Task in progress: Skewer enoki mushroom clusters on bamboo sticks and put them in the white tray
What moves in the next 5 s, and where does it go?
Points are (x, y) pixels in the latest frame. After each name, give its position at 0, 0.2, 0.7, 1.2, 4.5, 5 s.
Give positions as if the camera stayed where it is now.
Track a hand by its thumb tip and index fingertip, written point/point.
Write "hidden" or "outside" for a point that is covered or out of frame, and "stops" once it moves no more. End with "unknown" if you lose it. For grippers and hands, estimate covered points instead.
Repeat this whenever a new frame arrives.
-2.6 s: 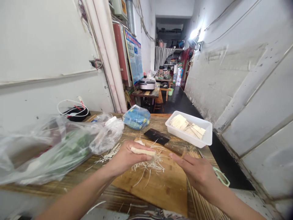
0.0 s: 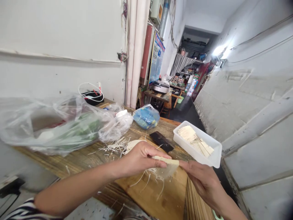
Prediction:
enoki mushroom cluster: (164, 166) (165, 166) (160, 160) (165, 144) (188, 133) (188, 133)
bamboo skewer: (179, 163) (179, 163) (178, 159) (179, 144) hidden hidden
bamboo skewer: hidden hidden hidden hidden (205, 185) (185, 178)
left hand: (167, 167)/(172, 160) (167, 165)/(171, 159) (161, 153)/(166, 150) (163, 146)/(169, 140) (143, 153)/(145, 141) (143, 150)/(145, 139)
right hand: (187, 170)/(176, 162) (186, 170)/(175, 161) (190, 168)/(182, 164) (184, 149)/(179, 150) (208, 198)/(207, 203) (190, 194)/(188, 199)

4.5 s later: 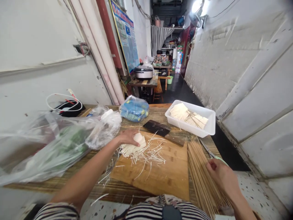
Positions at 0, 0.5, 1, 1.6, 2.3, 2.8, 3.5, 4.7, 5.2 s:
enoki mushroom cluster: (136, 142) (136, 139) (136, 140) (136, 139) (130, 136) (133, 137) (136, 142) (125, 139) (127, 139)
bamboo skewer: (204, 153) (183, 154) (177, 159) (174, 155) (156, 157) (158, 157) (155, 154) (156, 145) (157, 143)
left hand: (139, 146)/(139, 133) (139, 143)/(139, 131) (137, 142)/(135, 139) (135, 140)/(136, 140) (135, 135)/(136, 136) (139, 139)/(138, 137) (139, 146)/(137, 141) (129, 136)/(132, 132) (131, 137)/(134, 134)
right hand: (208, 163)/(208, 167) (190, 166)/(190, 170) (185, 169)/(184, 173) (179, 168)/(179, 172) (160, 164)/(161, 167) (164, 165)/(163, 167) (158, 159)/(156, 161) (169, 153)/(160, 150) (171, 153)/(162, 152)

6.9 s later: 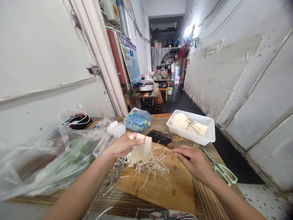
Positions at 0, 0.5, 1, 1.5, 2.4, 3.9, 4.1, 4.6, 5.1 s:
enoki mushroom cluster: (142, 148) (144, 147) (146, 149) (148, 150) (150, 150) (162, 149) stops
bamboo skewer: (166, 150) (167, 149) (168, 149) (167, 149) (166, 147) (174, 149) stops
left hand: (144, 142)/(147, 141) (147, 142)/(149, 141) (150, 144)/(149, 144) (152, 145)/(152, 144) (155, 146)/(156, 143) (157, 140)/(158, 136) (157, 141)/(153, 140) (156, 139)/(156, 138) (154, 138)/(156, 138)

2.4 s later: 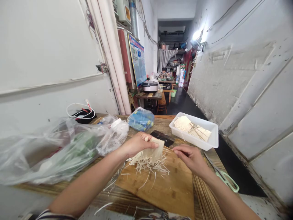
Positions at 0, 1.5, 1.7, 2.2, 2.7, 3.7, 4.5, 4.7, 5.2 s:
enoki mushroom cluster: (154, 150) (165, 151) (166, 151) (165, 150) (164, 150) (164, 150) (165, 151) (167, 153) (166, 149)
bamboo skewer: (169, 149) (177, 152) (177, 152) (176, 150) (176, 150) (175, 151) (175, 150) (175, 152) (178, 151)
left hand: (159, 146)/(160, 144) (160, 141)/(162, 137) (160, 141)/(157, 140) (160, 140)/(160, 138) (158, 139)/(159, 138) (160, 141)/(162, 139) (164, 144)/(165, 142) (166, 145)/(167, 145) (164, 143)/(165, 141)
right hand: (176, 151)/(172, 152) (181, 153)/(178, 155) (182, 154)/(178, 156) (180, 153)/(176, 155) (180, 154)/(176, 156) (180, 153)/(176, 156) (180, 152)/(176, 156) (178, 152)/(174, 155) (184, 154)/(181, 156)

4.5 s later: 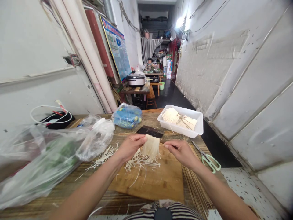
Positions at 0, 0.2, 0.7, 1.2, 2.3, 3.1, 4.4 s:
enoki mushroom cluster: (151, 146) (153, 148) (153, 144) (154, 141) (149, 146) (148, 147) (148, 159)
bamboo skewer: (162, 144) (162, 145) (166, 144) (167, 141) (148, 161) (155, 157) (159, 157)
left hand: (149, 139)/(152, 137) (152, 140)/(154, 139) (150, 138)/(152, 136) (148, 138)/(148, 132) (146, 142)/(150, 141) (141, 142)/(143, 148) (150, 158)/(158, 146)
right hand: (166, 145)/(163, 150) (165, 145)/(161, 149) (171, 146)/(169, 148) (173, 144)/(170, 147) (151, 167)/(145, 169) (158, 160)/(153, 162) (165, 160)/(161, 163)

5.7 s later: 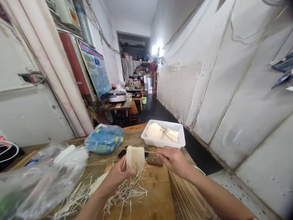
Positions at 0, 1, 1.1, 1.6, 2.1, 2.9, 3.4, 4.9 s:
enoki mushroom cluster: (136, 158) (155, 132) stops
bamboo skewer: (151, 153) (163, 132) (165, 133) hidden hidden hidden hidden hidden
enoki mushroom cluster: (99, 184) (99, 184) (99, 184) (111, 180) (110, 182) (106, 184) (101, 185) (112, 182)
bamboo skewer: hidden hidden hidden hidden (184, 170) (116, 162) (114, 158) (154, 161)
left hand: (134, 169)/(135, 149) (99, 182)/(99, 179) (91, 186)/(89, 184) (113, 183)/(112, 172) (118, 177)/(115, 166) (103, 193)/(96, 180) (97, 203)/(88, 190) (118, 172)/(121, 165)
right hand: (159, 155)/(154, 157) (164, 131)/(165, 131) (169, 136)/(168, 136) (188, 179)/(190, 183) (189, 177)/(192, 183) (115, 169)/(119, 172) (113, 167)/(116, 168) (164, 162)/(153, 159)

